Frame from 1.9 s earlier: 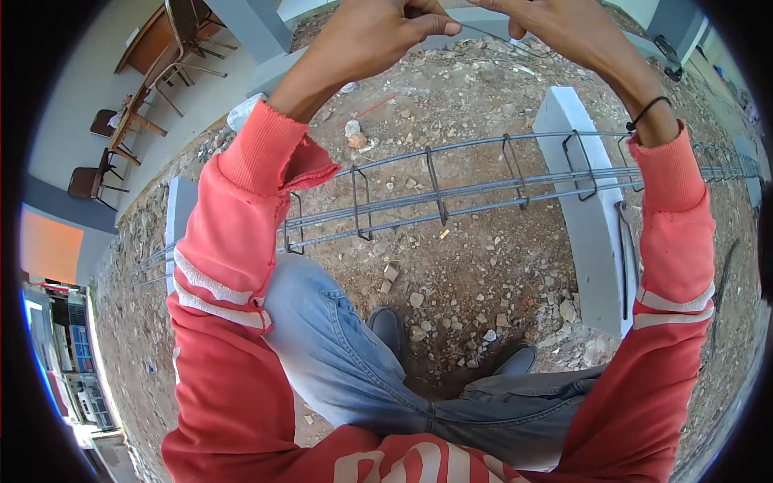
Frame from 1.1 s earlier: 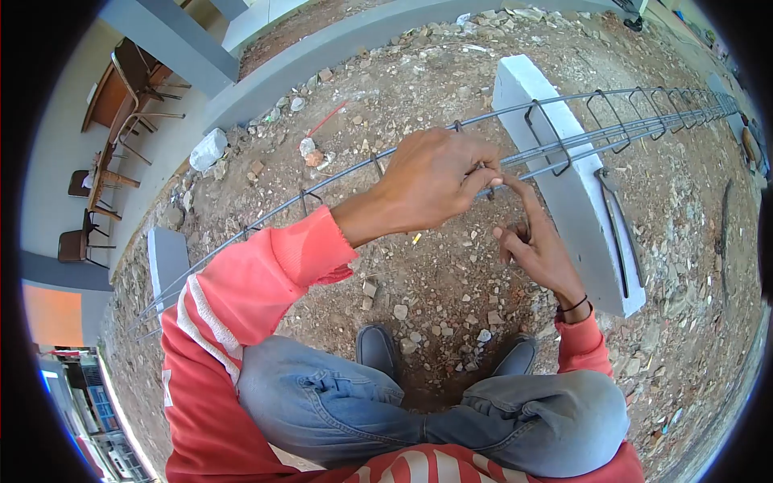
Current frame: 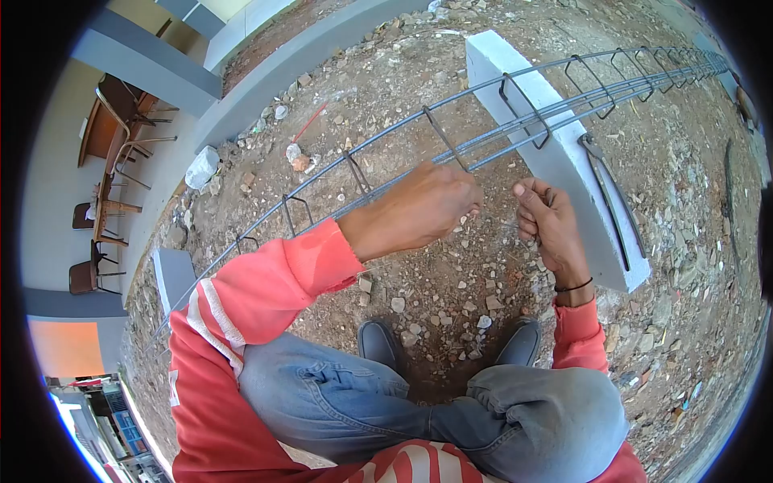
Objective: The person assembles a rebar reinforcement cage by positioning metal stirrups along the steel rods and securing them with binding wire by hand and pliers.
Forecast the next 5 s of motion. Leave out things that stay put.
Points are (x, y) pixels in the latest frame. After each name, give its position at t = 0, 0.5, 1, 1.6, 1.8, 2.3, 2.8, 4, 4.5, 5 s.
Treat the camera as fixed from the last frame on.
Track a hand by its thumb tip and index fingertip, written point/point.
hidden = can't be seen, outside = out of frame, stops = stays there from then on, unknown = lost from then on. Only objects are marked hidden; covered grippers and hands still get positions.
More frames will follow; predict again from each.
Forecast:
thin binding wire: (522, 208) (514, 214) (491, 194) (482, 190) (480, 189) (501, 213) (481, 207) (484, 187) (473, 151) (469, 160)
left hand: (465, 213)/(467, 208) (458, 204)/(478, 177) (450, 167)/(441, 143) (470, 169)/(451, 132) (467, 169)/(450, 131) (446, 169)/(436, 167) (451, 191)/(446, 171) (462, 172)/(452, 165) stops
right hand: (513, 191)/(510, 198) (486, 213)/(487, 213) (469, 191)/(471, 180) (460, 188)/(461, 182) (458, 189)/(457, 184) (481, 210)/(482, 205) (476, 206)/(475, 200) (483, 198)/(481, 188) (477, 152)/(480, 142) (479, 157)/(481, 150)

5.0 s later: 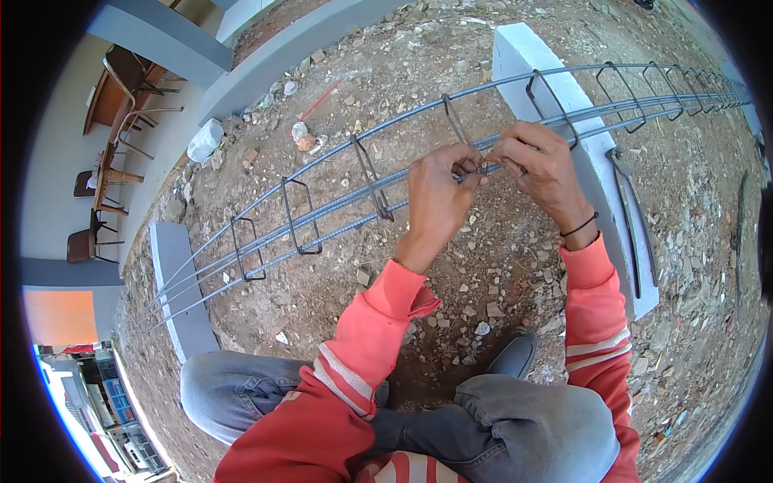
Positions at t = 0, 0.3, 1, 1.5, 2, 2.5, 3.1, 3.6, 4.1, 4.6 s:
thin binding wire: (489, 161) (496, 157) (504, 169) (502, 167) (500, 152) (518, 140) (516, 141) (517, 151) (501, 176) (492, 182)
right hand: (501, 159)/(506, 152) (502, 157)/(508, 146) (509, 172)/(515, 164) (509, 174)/(515, 164) (494, 156)/(499, 146) (529, 150)/(527, 129) (518, 143)/(526, 126) (533, 163)/(531, 144) (491, 193)/(493, 174) (494, 188)/(499, 179)

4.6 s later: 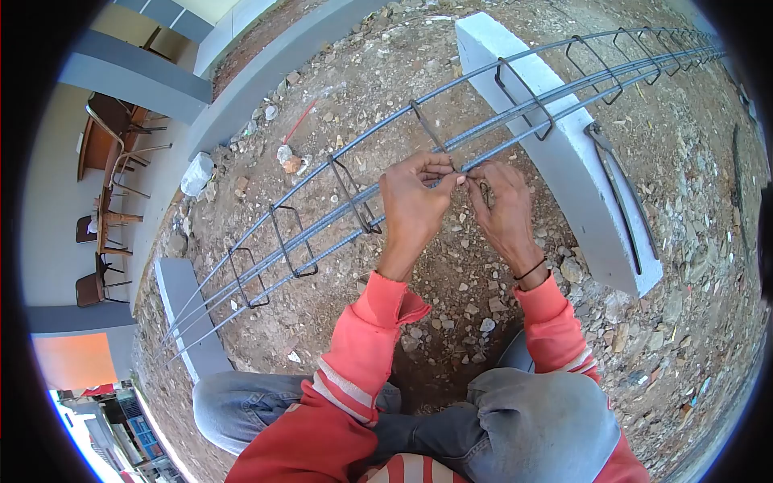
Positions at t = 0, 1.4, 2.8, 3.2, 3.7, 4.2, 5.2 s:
thin binding wire: (469, 179) (462, 205) (452, 180) (447, 175) (448, 173) (452, 179) (452, 179)
long-handled steel pliers: (618, 187) (618, 187) (615, 173) (582, 219) (495, 223) (496, 216) (512, 201)
left hand: (456, 176)/(447, 164) (453, 195)/(461, 179) (470, 146)/(466, 160) (471, 142)/(470, 150) (467, 132)/(462, 143) (468, 133)/(464, 148) (470, 141)/(468, 149)
right hand: (472, 184)/(476, 174) (472, 191)/(469, 199) (625, 197)/(630, 186) (589, 269)/(586, 253) (509, 258)/(501, 250) (519, 257)/(507, 250) (541, 225)/(536, 214)

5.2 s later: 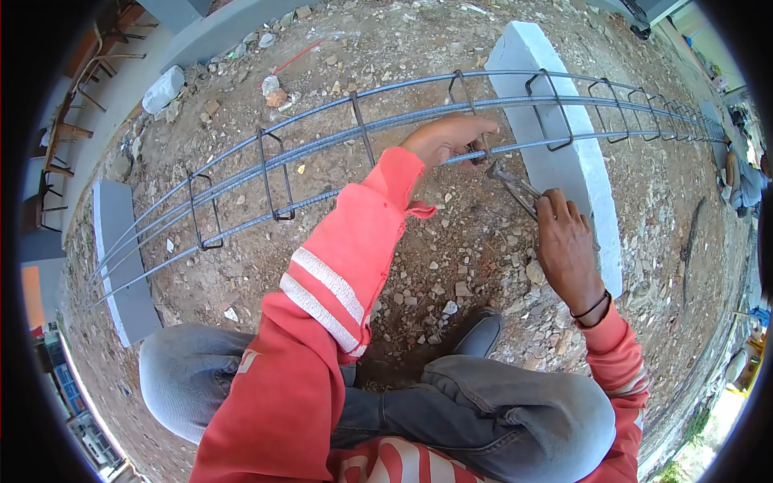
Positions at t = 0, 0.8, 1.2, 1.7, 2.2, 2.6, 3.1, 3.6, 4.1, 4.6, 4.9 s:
thin binding wire: (489, 162) (496, 174) (500, 209) (516, 198) (486, 167) (486, 162) (472, 171) (468, 172) (485, 165) (481, 171) (484, 166)
long-handled steel pliers: (527, 196) (519, 196) (509, 217) (515, 212) (510, 213) (509, 208) (490, 208) (467, 216) (502, 211) (494, 219) (491, 221)
left hand: (499, 130)/(487, 136) (498, 128)/(487, 134) (500, 128)/(486, 137) (498, 128)/(489, 137) (494, 129)/(486, 138) (499, 133)/(486, 142) (471, 136)/(466, 146) (467, 133)/(461, 128) (472, 133)/(470, 145) stops
right hand: (549, 224)/(547, 214) (545, 230)/(541, 217) (511, 250)/(511, 234) (511, 256)/(521, 241) (521, 259)/(521, 240) (519, 245)/(526, 248) (493, 227)/(503, 231) (446, 260)/(454, 270) (506, 261)/(513, 253) (476, 262)/(494, 270) (495, 278)/(478, 284)

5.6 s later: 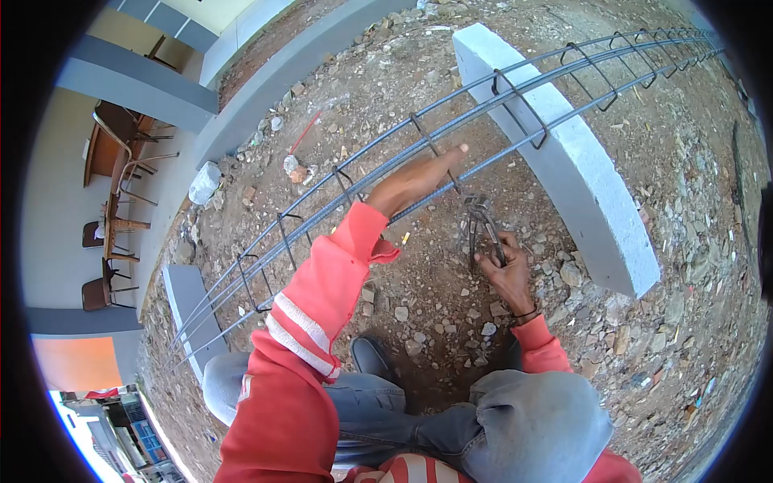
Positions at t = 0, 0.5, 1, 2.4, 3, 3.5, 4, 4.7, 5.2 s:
thin binding wire: (473, 215) (495, 239) (425, 178) (470, 20) (507, 36) hidden hidden hidden (539, 149)
long-handled steel pliers: (486, 232) (512, 284) (605, 214) (606, 223) stops
rectangular metal stirrup: (436, 153) (436, 153) (436, 153) (436, 153) (436, 153) (436, 153) (512, 131) (512, 112) (518, 98)
left hand: (459, 157)/(439, 180) (490, 210)/(462, 209) (436, 122)/(434, 171) (481, 1)/(496, 50) (522, 30)/(514, 41) (499, 73)/(497, 78) (501, 67)/(499, 67) (496, 63)/(494, 60) (542, 138)/(541, 143)
right hand: (481, 256)/(502, 268) (496, 319)/(517, 327) (587, 255)/(591, 259) (738, 159)/(726, 110) (586, 115)/(575, 115) (571, 129)/(559, 141) (547, 128)/(544, 144) (555, 144)/(554, 168) (534, 151)/(536, 166)

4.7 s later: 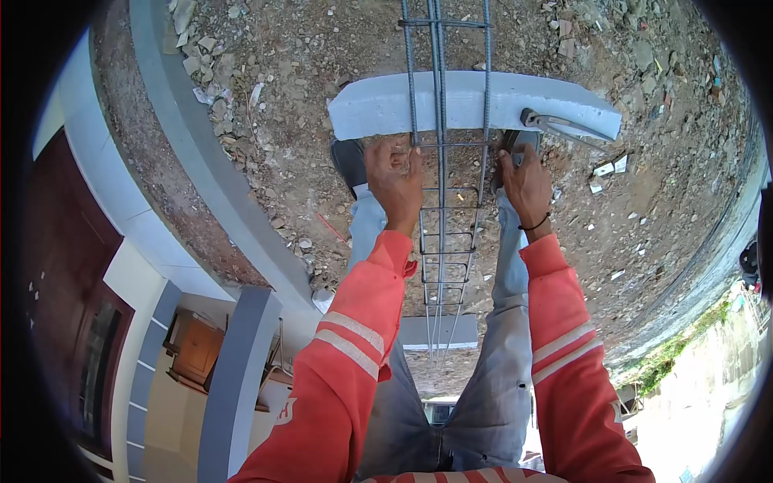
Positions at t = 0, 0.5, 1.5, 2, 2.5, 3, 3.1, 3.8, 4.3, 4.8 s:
thin binding wire: hidden (504, 173) (500, 167) (488, 175) (489, 177) (490, 170) (488, 169) (489, 137) (490, 115) (439, 112)
rectangular metal stirrup: (453, 145) (452, 145) (447, 164) (448, 168) (447, 166) (445, 165) (444, 162) (438, 161) (447, 162) (446, 163)
left hand: (415, 149)/(408, 146) (503, 175)/(500, 167) (470, 157)/(477, 168) (473, 175)/(470, 174) (479, 170)/(478, 168) (476, 157)/(473, 165) (478, 158)/(474, 166) (481, 158)/(475, 157) (476, 152)/(470, 152) (472, 151)/(477, 154)
right hand: (505, 151)/(514, 156) (503, 179)/(509, 178) (518, 179)/(520, 179) (496, 176)/(500, 174) (498, 176)/(504, 176) (497, 178)/(502, 178) (493, 177)/(500, 178) (454, 155)/(453, 150) (500, 152)/(491, 143) (483, 145)/(475, 140)

